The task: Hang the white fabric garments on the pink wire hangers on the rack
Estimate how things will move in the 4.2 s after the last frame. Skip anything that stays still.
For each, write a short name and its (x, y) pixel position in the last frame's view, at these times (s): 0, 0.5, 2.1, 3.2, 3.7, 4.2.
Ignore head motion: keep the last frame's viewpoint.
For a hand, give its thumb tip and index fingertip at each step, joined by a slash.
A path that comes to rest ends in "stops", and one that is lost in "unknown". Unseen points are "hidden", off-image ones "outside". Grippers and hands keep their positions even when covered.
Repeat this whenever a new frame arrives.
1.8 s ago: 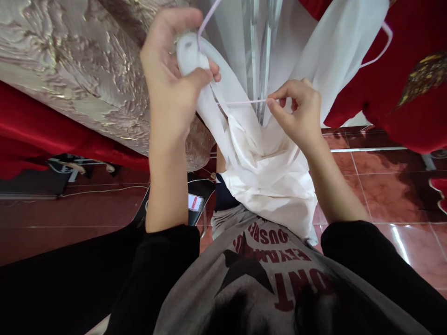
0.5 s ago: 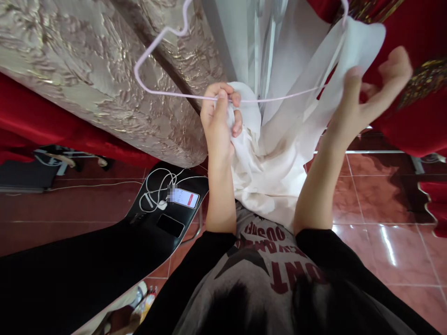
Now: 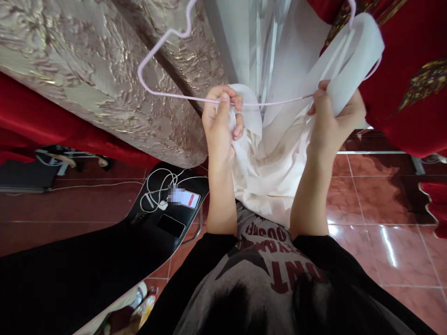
pink wire hanger: (261, 104) (269, 103) (278, 102) (290, 89) (288, 84) (285, 79)
white fabric garment: (272, 156) (279, 155) (259, 158) (272, 155) stops
left hand: (228, 86)/(232, 99) (230, 91)/(235, 99) (181, 9)/outside (201, 35)/(217, 35) unknown
right hand: (320, 95)/(320, 87) outside/(446, 19) (287, 92)/(293, 92) unknown

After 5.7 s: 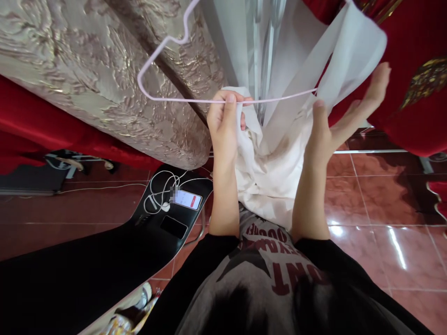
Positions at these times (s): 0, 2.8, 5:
pink wire hanger: (258, 100) (282, 106) hidden
left hand: (233, 90)/(238, 105) (244, 98)/(248, 107) unknown

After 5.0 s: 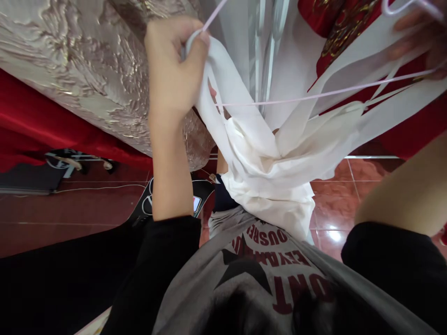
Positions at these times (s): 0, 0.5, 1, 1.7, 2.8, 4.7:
pink wire hanger: hidden hidden (285, 94) (273, 107) (267, 110) (255, 110)

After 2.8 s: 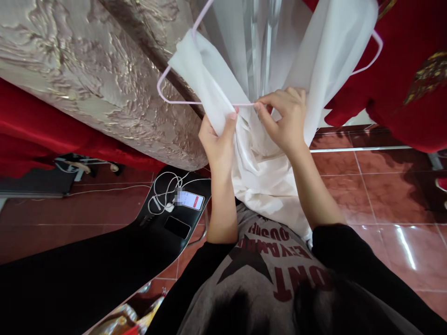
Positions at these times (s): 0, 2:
pink wire hanger: (265, 102) (252, 103)
white fabric garment: (264, 160) (275, 157)
left hand: (234, 109)/(228, 107) (227, 93)/(238, 107)
right hand: (257, 102)/(255, 110) (312, 94)/(320, 85)

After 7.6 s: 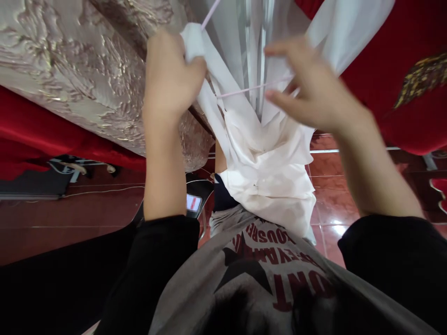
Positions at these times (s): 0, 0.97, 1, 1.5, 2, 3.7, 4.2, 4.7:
pink wire hanger: (276, 86) (270, 95) (270, 94) (259, 95) (257, 104) (257, 108) (262, 106) (270, 103)
white fabric garment: (267, 156) (266, 158) (266, 158) (265, 156) (268, 157) (263, 158) (263, 158) (259, 167)
left hand: (198, 68)/(200, 72) (188, 109)/(186, 96) (194, 110)/(192, 98) (205, 91)/(222, 104) (207, 96)/(224, 115) (198, 92)/(221, 118) (196, 91)/(223, 117) (210, 94)/(229, 118)
right hand: (261, 104)/(255, 71) (255, 95)/(258, 102) (254, 95)/(258, 102) (304, 88)/(309, 73) (293, 97)/(300, 77) (339, 54)/(331, 80) unknown

